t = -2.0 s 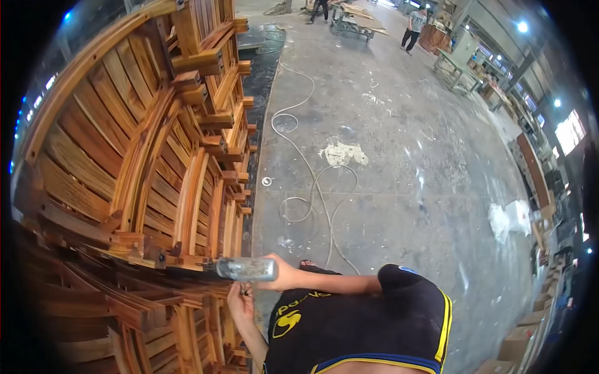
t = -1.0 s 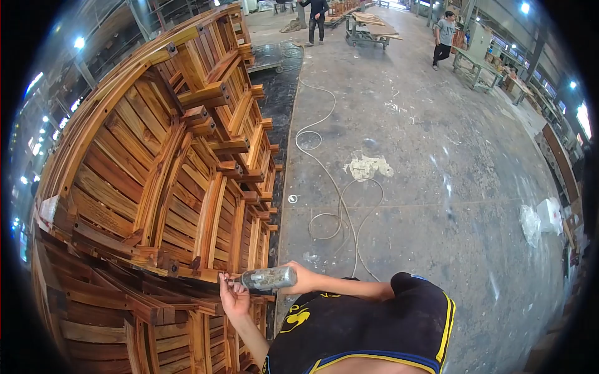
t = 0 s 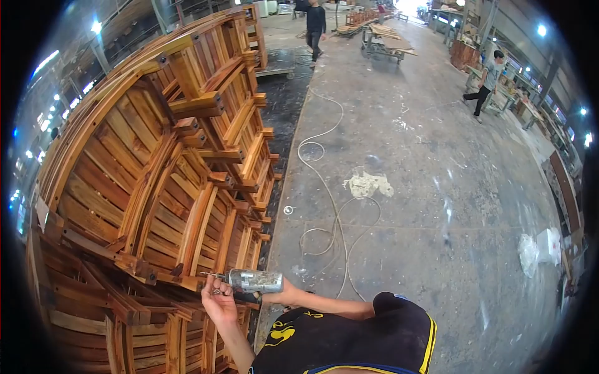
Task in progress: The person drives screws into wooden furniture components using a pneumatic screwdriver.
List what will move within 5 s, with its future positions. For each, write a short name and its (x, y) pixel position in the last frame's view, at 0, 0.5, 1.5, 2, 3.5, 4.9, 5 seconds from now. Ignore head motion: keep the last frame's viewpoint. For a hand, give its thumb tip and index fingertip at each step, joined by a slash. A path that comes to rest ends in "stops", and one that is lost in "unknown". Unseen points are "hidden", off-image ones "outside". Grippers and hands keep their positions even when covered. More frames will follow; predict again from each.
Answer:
grey pneumatic screwdriver: (255, 281) (286, 276) (275, 284) (253, 286) (196, 279) stops
small black screw-on foot pad: (220, 292) (218, 293) (215, 295) (196, 290) (148, 267) stops
left hand: (209, 281)/(211, 276) (258, 286)/(259, 281) (199, 286)/(212, 283) (180, 280)/(193, 279) (148, 275)/(151, 263) (105, 255)/(98, 250) (107, 255)/(100, 250)
right hand: (262, 299)/(253, 287) (284, 300)/(277, 287) (278, 305)/(266, 293) (256, 305)/(248, 296) (204, 293)/(192, 280) (199, 295)/(189, 286) (200, 294)/(191, 287)

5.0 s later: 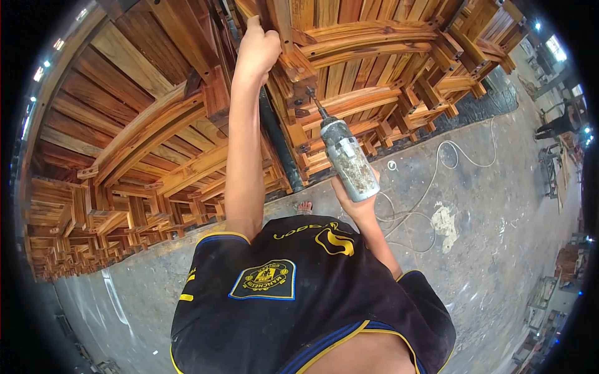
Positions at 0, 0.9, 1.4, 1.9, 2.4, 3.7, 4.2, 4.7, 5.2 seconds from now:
grey pneumatic screwdriver: (349, 160) (347, 158) (344, 155) (345, 155) (351, 160) (343, 238) (358, 225) (356, 221) (357, 220)
left hand: (271, 34)/(263, 22) (269, 37)/(254, 17) (271, 40)/(257, 21) (273, 39)/(257, 21) (269, 38)/(258, 21) (269, 272)/(271, 268) (277, 252)/(266, 255) (277, 254)/(269, 256) (267, 259)/(268, 259)
right hand: (334, 177)/(337, 164) (336, 175)/(341, 155) (332, 173)/(336, 156) (329, 173)/(334, 159) (337, 180)/(343, 162) (351, 248)/(348, 246) (360, 241)/(360, 241) stops

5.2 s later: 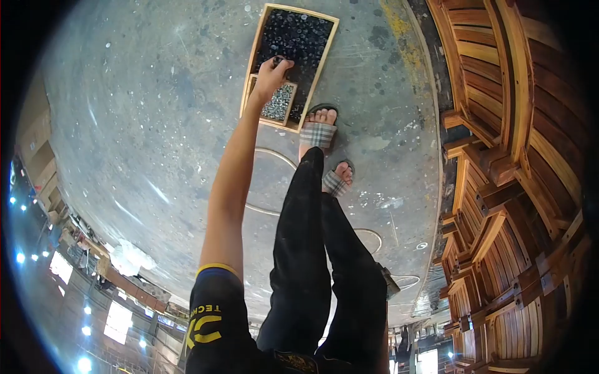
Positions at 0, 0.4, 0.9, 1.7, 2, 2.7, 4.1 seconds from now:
grey pneumatic screwdriver: (389, 282) (390, 276) (374, 303) hidden hidden hidden outside
handful of black foot pads: (278, 62) (278, 76) (264, 107) hidden hidden hidden hidden
left hand: (289, 66)/(290, 66) (275, 69)/(287, 71) (267, 84)/(291, 81) unknown
right hand: (354, 290)/(353, 283) (353, 288)/(352, 281) (354, 304)/(352, 296) (375, 363)/(380, 354) (338, 370)/(343, 359) (190, 360)/(196, 350) outside

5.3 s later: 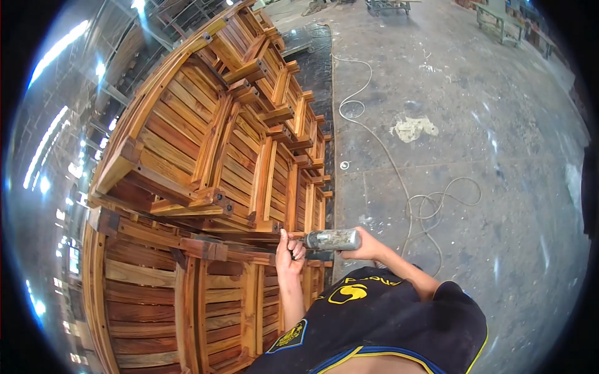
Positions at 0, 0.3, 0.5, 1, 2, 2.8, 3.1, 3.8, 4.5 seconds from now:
grey pneumatic screwdriver: (333, 240) (337, 234) (339, 229) (348, 218) (354, 231) (343, 237) (342, 238) (262, 184) (188, 123)
handful of black foot pads: (293, 252) (294, 249) (298, 242) (301, 247) (308, 255) (287, 254) (288, 252) (215, 209) (154, 175)
left hand: (280, 231)/(291, 236) (287, 225)/(296, 232) (287, 220)/(297, 222) (283, 225)/(296, 216) (300, 245)/(308, 239) (271, 236)/(285, 235) (273, 231)/(286, 232) (192, 184)/(207, 181) (137, 157)/(133, 142)
right hand: (343, 257)/(336, 248) (344, 251)/(337, 241) (345, 246)/(337, 232) (346, 241)/(338, 228) (357, 254)/(348, 241) (347, 255)/(338, 242) (347, 257)/(342, 242) (271, 202)/(257, 192) (205, 151)/(190, 141)

